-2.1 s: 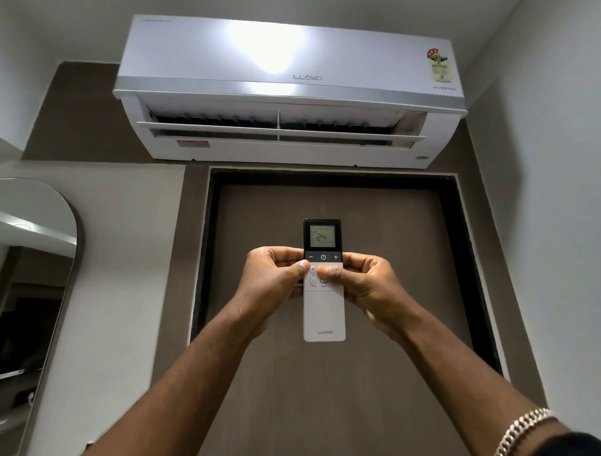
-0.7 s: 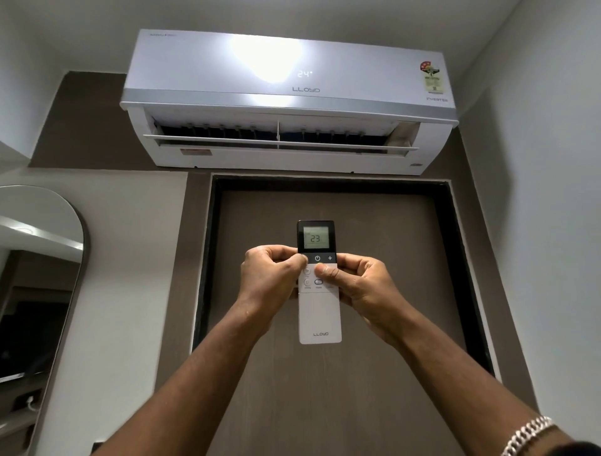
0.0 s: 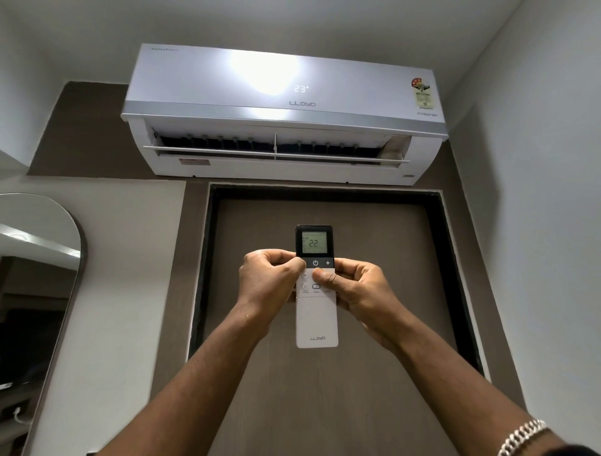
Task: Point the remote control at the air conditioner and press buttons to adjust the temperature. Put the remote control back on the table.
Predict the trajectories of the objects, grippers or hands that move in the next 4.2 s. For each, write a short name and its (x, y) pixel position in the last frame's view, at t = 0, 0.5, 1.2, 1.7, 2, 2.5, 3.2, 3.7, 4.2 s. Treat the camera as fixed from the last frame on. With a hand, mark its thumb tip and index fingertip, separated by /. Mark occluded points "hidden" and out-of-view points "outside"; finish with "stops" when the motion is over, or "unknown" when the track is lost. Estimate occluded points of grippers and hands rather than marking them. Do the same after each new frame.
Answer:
white and black air conditioner remote: (316, 286) (316, 290) (310, 291) (315, 293) (317, 293) (319, 295) (409, 451) hidden hidden
left hand: (300, 261)/(301, 265) (300, 265)/(301, 268) (295, 266)/(296, 269) (299, 268)/(299, 273) (302, 268)/(302, 272) (304, 271)/(304, 273) (402, 443)/(400, 429) outside unknown
right hand: (317, 274)/(312, 263) (318, 278)/(311, 267) (313, 281)/(307, 268) (315, 281)/(312, 270) (319, 282)/(314, 270) (321, 285)/(316, 272) outside/(415, 439) unknown

